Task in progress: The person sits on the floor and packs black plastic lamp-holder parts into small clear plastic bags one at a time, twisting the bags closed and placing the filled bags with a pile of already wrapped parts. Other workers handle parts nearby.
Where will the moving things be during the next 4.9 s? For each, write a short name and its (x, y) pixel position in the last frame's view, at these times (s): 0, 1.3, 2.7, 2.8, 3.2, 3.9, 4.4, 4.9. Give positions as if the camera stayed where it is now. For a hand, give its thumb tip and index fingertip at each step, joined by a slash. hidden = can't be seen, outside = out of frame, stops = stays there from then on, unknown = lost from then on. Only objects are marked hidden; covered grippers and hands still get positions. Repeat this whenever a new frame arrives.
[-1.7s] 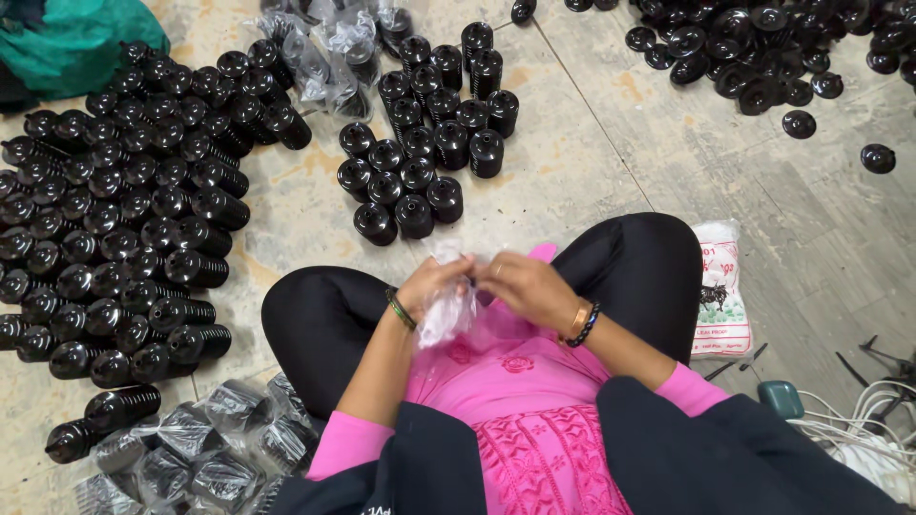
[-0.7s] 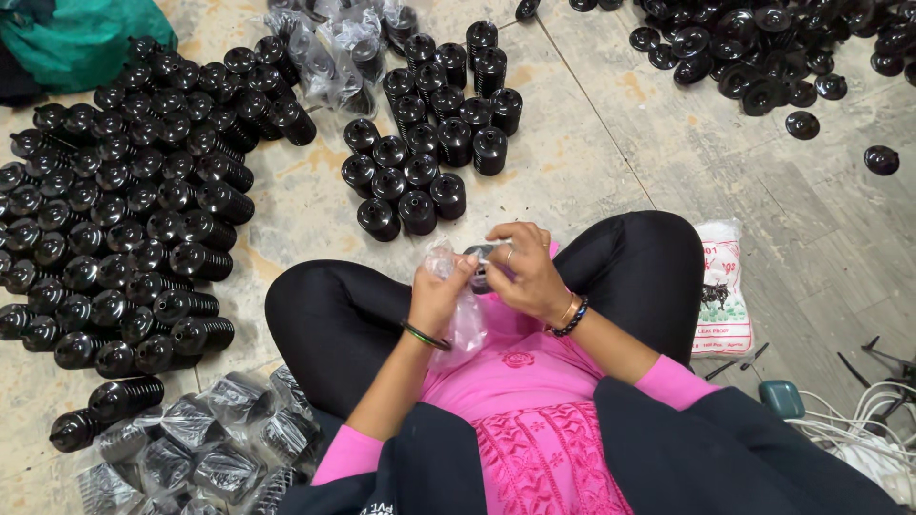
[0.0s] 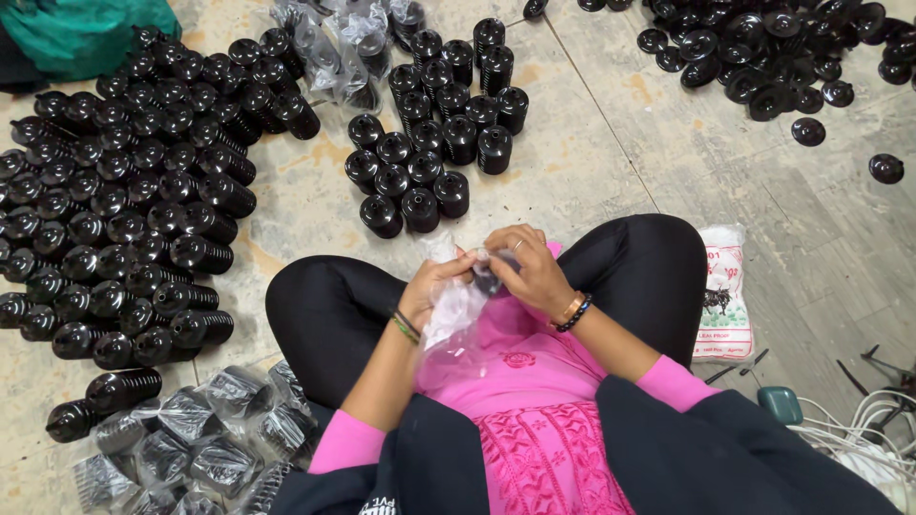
black ribbed plastic lamp-holder part: (488, 279) (485, 267) (338, 340) (265, 399) hidden hidden hidden hidden
black ribbed plastic lamp-holder part: (452, 193) (452, 193) (452, 193) (447, 191) (472, 225) stops
small clear plastic bag: (479, 276) (478, 267) (333, 342) (263, 399) hidden hidden hidden hidden
small clear plastic bag: hidden hidden hidden hidden hidden (467, 296) (473, 277) (479, 304)
bunch of clear plastic bags: (449, 315) (414, 283) (309, 424) (253, 460) (350, 332) (442, 300) (449, 268) (460, 318)
left hand: (477, 257)/(476, 262) (476, 264)/(472, 259) (285, 368)/(274, 362) (236, 444)/(198, 426) (340, 275)/(359, 267) (442, 231)/(447, 239) (462, 247)/(460, 238) (481, 255)/(478, 252)
right hand: (490, 263)/(492, 249) (486, 267)/(486, 263) (433, 248)/(437, 243) (436, 201)/(438, 177) (472, 240)/(474, 209) (474, 247)/(467, 234) (488, 234)/(483, 233) (496, 241)/(490, 241)

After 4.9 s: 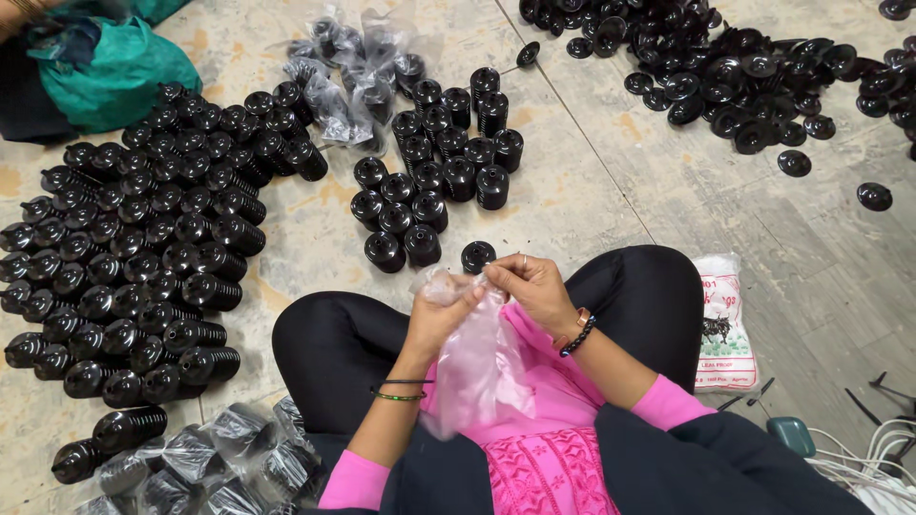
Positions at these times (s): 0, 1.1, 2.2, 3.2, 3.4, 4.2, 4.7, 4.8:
black ribbed plastic lamp-holder part: (478, 257) (478, 257) (474, 265) (484, 306) (475, 287) (509, 323) (495, 323) (493, 302)
small clear plastic bag: (479, 336) (492, 370) (477, 278) (480, 309) (474, 300) (499, 314) (490, 320) (490, 304)
bunch of clear plastic bags: (461, 351) (438, 374) (464, 295) (465, 329) (471, 344) (467, 374) (480, 357) (483, 360)
left hand: (480, 289)/(477, 286) (447, 334)/(450, 335) (460, 257)/(457, 264) (454, 269)/(458, 276) (468, 283)/(478, 285) (493, 311)/(498, 291) (479, 295)/(474, 296) (480, 300)/(476, 300)
right hand: (495, 275)/(489, 275) (513, 320)/(519, 325) (488, 268)/(480, 258) (506, 289)/(505, 287) (493, 308)/(489, 301) (499, 280)/(501, 280) (486, 302)/(486, 299) (487, 301)/(495, 301)

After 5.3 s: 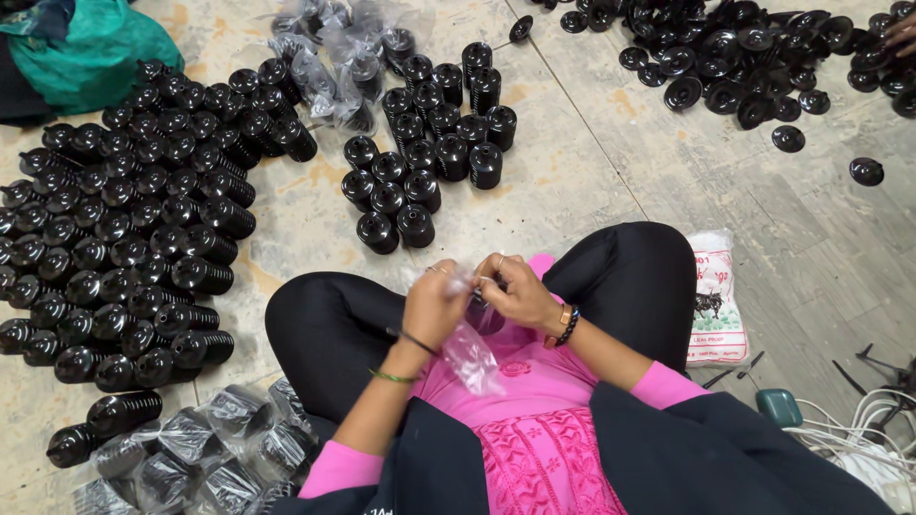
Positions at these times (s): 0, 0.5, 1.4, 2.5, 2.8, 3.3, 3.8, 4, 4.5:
black ribbed plastic lamp-holder part: (482, 298) (481, 273) (496, 298) (486, 320) (490, 307) (479, 290) (487, 301) (491, 297) (470, 273)
small clear plastic bag: (477, 296) (478, 280) (484, 294) (482, 315) (484, 303) (475, 291) (480, 297) (481, 292) (467, 273)
bunch of clear plastic bags: (467, 348) (467, 319) (449, 321) (441, 328) (447, 324) (408, 299) (423, 312) (411, 280) (442, 307)
left hand: (472, 286)/(464, 279) (467, 270)/(466, 271) (472, 268)/(478, 274) (481, 301)/(476, 296) (480, 286)/(481, 285) (471, 291)/(468, 284) (476, 284)/(468, 274) (477, 287)/(475, 280) (468, 274)/(471, 274)
right hand: (479, 283)/(482, 284) (482, 269)/(479, 251) (477, 279)/(480, 272) (485, 289)/(489, 291) (489, 280)/(488, 281) (483, 286)/(487, 281) (484, 283)/(487, 280) (486, 280)/(492, 277) (481, 279)/(483, 273)

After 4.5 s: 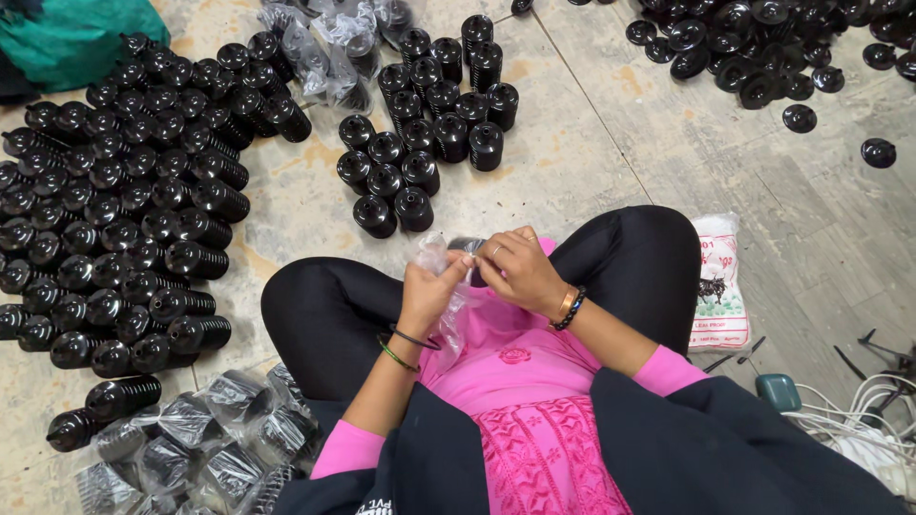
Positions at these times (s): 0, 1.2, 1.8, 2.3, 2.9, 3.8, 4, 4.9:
black ribbed plastic lamp-holder part: (414, 209) (414, 209) (414, 209) (414, 209) (483, 228) (480, 226) (484, 236) (488, 282)
small clear plastic bag: hidden (443, 253) (456, 254) (477, 336) (484, 242) (480, 235) (484, 241) (485, 277)
bunch of clear plastic bags: (441, 293) (416, 260) (425, 268) (418, 342) (427, 306) (438, 261) (442, 276) (453, 262)
left hand: (467, 259)/(470, 260) (421, 209)/(440, 203) (442, 230)/(447, 254) (442, 330)/(436, 348) (467, 221)/(464, 235) (452, 245)/(444, 244) (456, 228)/(454, 244) (476, 251)/(460, 259)
right hand: (481, 265)/(483, 259) (467, 238)/(456, 218) (481, 228)/(479, 238) (523, 321)/(515, 320) (488, 207)/(497, 216) (520, 215)/(522, 220) (524, 231)/(525, 230) (483, 260)/(483, 259)

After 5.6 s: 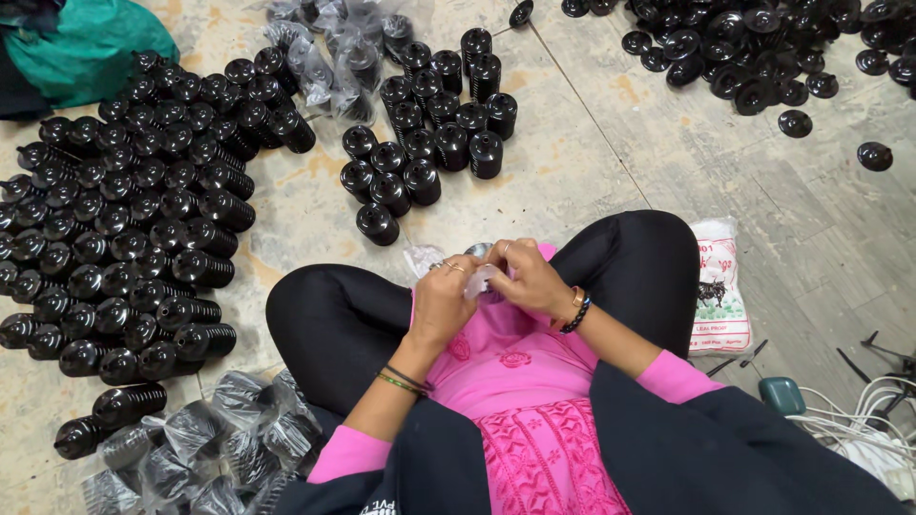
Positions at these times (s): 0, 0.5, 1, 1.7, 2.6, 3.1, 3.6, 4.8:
black ribbed plastic lamp-holder part: (485, 272) (473, 255) (483, 249) (484, 284) (493, 293) (495, 288) (480, 260) hidden
bunch of clear plastic bags: (426, 263) (457, 287) (452, 285) (427, 267) (451, 291) (419, 266) (438, 284) hidden
left hand: (478, 277)/(473, 269) (472, 261)/(470, 260) (460, 250)/(465, 256) (469, 272)/(473, 268) (472, 280)/(462, 281) (471, 286)/(470, 279) (468, 261)/(467, 265) (398, 214)/(425, 211)
right hand: (490, 275)/(495, 270) (489, 264)/(486, 254) (481, 280)/(478, 269) (485, 271)/(484, 265) (485, 290)/(482, 285) (487, 280)/(489, 275) (481, 272)/(482, 268) (458, 223)/(464, 202)

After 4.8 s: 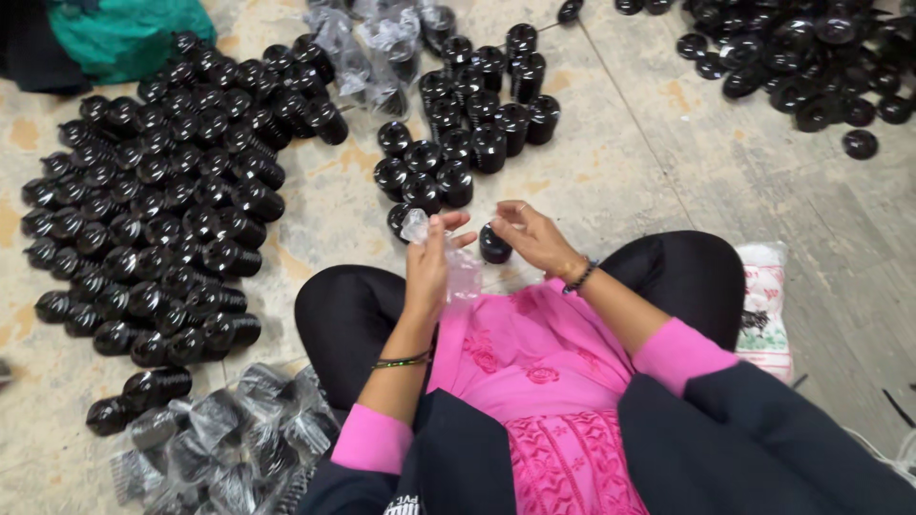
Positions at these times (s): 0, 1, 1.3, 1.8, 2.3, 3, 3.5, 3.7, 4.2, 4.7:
black ribbed plastic lamp-holder part: (495, 243) (495, 243) (495, 243) (495, 243) (500, 245) (494, 240) (515, 281) (509, 287) (515, 321) (513, 310)
small clear plastic bag: (458, 275) (500, 281) (501, 344) (500, 256) (495, 263) (492, 260) (510, 277) (505, 280) (510, 314) (496, 308)
left hand: (432, 220)/(460, 218) (480, 267)/(486, 277) (478, 344)/(470, 365) (482, 217)/(489, 225) (483, 231)/(479, 249) (469, 214)/(471, 211) (479, 294)/(474, 287) (479, 286)/(470, 278) (498, 321)/(487, 320) (471, 270)/(492, 279)
right hand: (492, 231)/(498, 208) (519, 247)/(518, 260) (549, 343)/(539, 340) (514, 210)/(516, 215) (507, 244)/(509, 241) (520, 220)/(515, 221) (553, 257)/(555, 266) (542, 261)/(546, 261) (549, 317)/(552, 321) (532, 314)/(533, 305)

